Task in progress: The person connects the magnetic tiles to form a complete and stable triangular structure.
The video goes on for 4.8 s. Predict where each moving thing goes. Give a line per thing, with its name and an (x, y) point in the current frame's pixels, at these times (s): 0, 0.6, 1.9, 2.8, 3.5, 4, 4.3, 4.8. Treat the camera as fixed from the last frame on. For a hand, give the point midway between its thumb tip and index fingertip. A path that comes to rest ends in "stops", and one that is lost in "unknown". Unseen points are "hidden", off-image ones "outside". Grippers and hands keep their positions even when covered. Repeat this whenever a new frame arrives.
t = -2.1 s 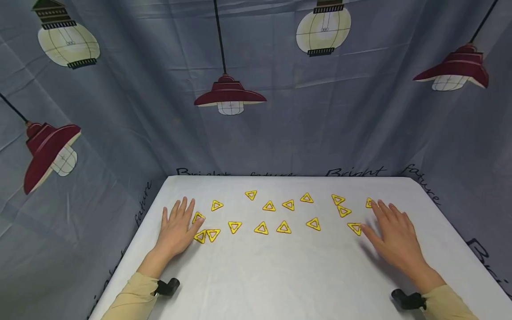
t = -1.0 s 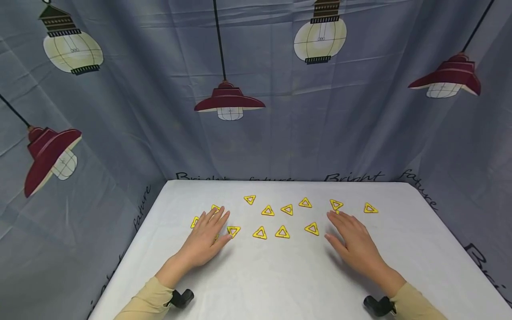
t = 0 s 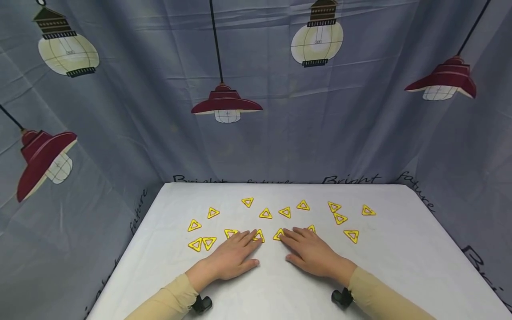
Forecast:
yellow and red triangular magnetic tile: (258, 236) hidden (267, 269) (269, 272) stops
yellow and red triangular magnetic tile: (280, 236) (280, 236) (280, 236) (291, 255) (296, 271) stops
right hand: (288, 248) (286, 250) (287, 249) (301, 264) (306, 281) (299, 273) stops

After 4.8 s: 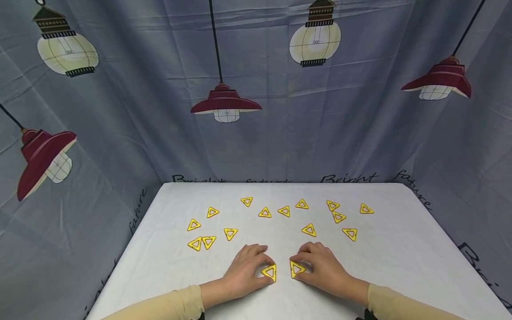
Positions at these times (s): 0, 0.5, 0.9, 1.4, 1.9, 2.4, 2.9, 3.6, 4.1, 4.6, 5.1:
yellow and red triangular magnetic tile: (270, 273) (270, 274) (270, 273) (271, 273) (271, 273) (271, 273) (270, 272) (274, 271) (273, 263) (274, 260) (273, 256)
yellow and red triangular magnetic tile: (296, 269) (297, 269) (296, 268) (295, 266) (289, 267) (284, 267) (279, 270) (280, 268) (281, 261) (280, 259) (279, 255)
right hand: (297, 271) (296, 271) (295, 269) (298, 267) (294, 269) (288, 270) (283, 274) (284, 270) (286, 262) (285, 261) (284, 257)

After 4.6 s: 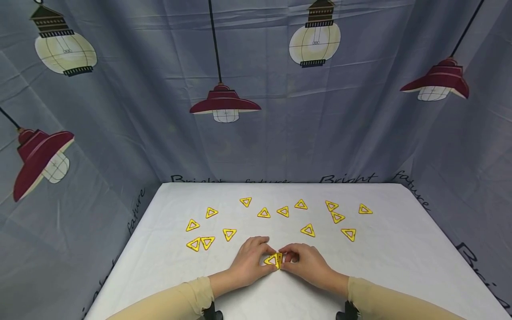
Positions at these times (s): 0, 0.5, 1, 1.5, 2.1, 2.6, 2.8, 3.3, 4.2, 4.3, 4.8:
yellow and red triangular magnetic tile: (279, 260) (278, 256) (279, 251) stops

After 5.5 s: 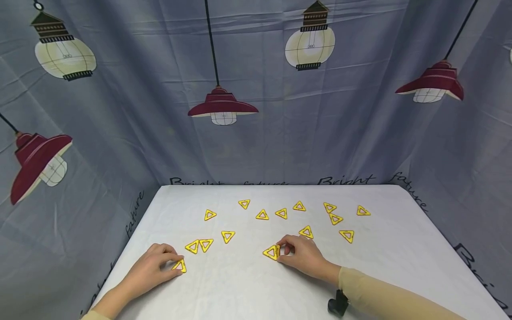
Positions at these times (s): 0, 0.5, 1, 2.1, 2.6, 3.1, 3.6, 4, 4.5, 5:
yellow and red triangular magnetic tile: (180, 266) (213, 276) (241, 253) (248, 248) (248, 247) (250, 245) (253, 244) (258, 243) (263, 244) (267, 245)
left hand: (187, 267) (221, 278) (250, 254) (257, 249) (256, 249) (258, 248) (261, 248) (265, 246) (269, 247) (270, 247)

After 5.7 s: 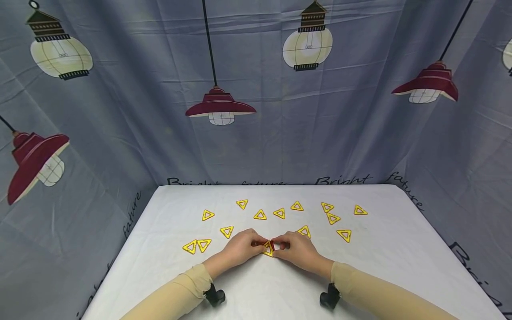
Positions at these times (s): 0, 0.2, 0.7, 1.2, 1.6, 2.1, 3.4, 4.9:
left hand: (272, 248) (272, 248) (271, 247) (267, 245) (266, 253) (263, 247) (233, 234) (242, 237)

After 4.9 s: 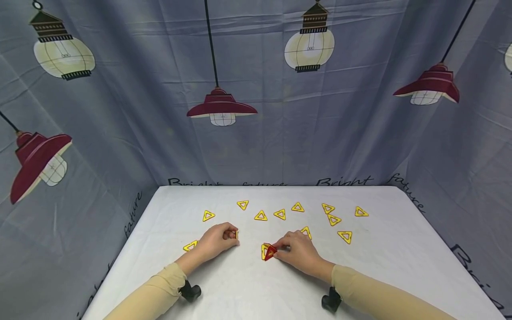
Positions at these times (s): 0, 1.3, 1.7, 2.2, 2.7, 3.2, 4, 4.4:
yellow and red triangular magnetic tile: (266, 252) (267, 252) (267, 252) (268, 252) (267, 252) (265, 250) (246, 236) (237, 230)
yellow and red triangular magnetic tile: (270, 252) (270, 251) (270, 251) (270, 250) (270, 250) (266, 249) (247, 235) (237, 229)
yellow and red triangular magnetic tile: (268, 246) (269, 246) (269, 246) (269, 246) (269, 247) (266, 245) (248, 232) (240, 225)
yellow and red triangular magnetic tile: (236, 236) (263, 248) (263, 249) (265, 248) (264, 248) (261, 247) (243, 233) (235, 226)
left hand: (243, 238) (269, 251) (271, 248) (272, 248) (272, 250) (266, 249) (245, 238) (236, 232)
right hand: (279, 253) (278, 253) (278, 253) (278, 253) (278, 253) (277, 252) (259, 239) (250, 232)

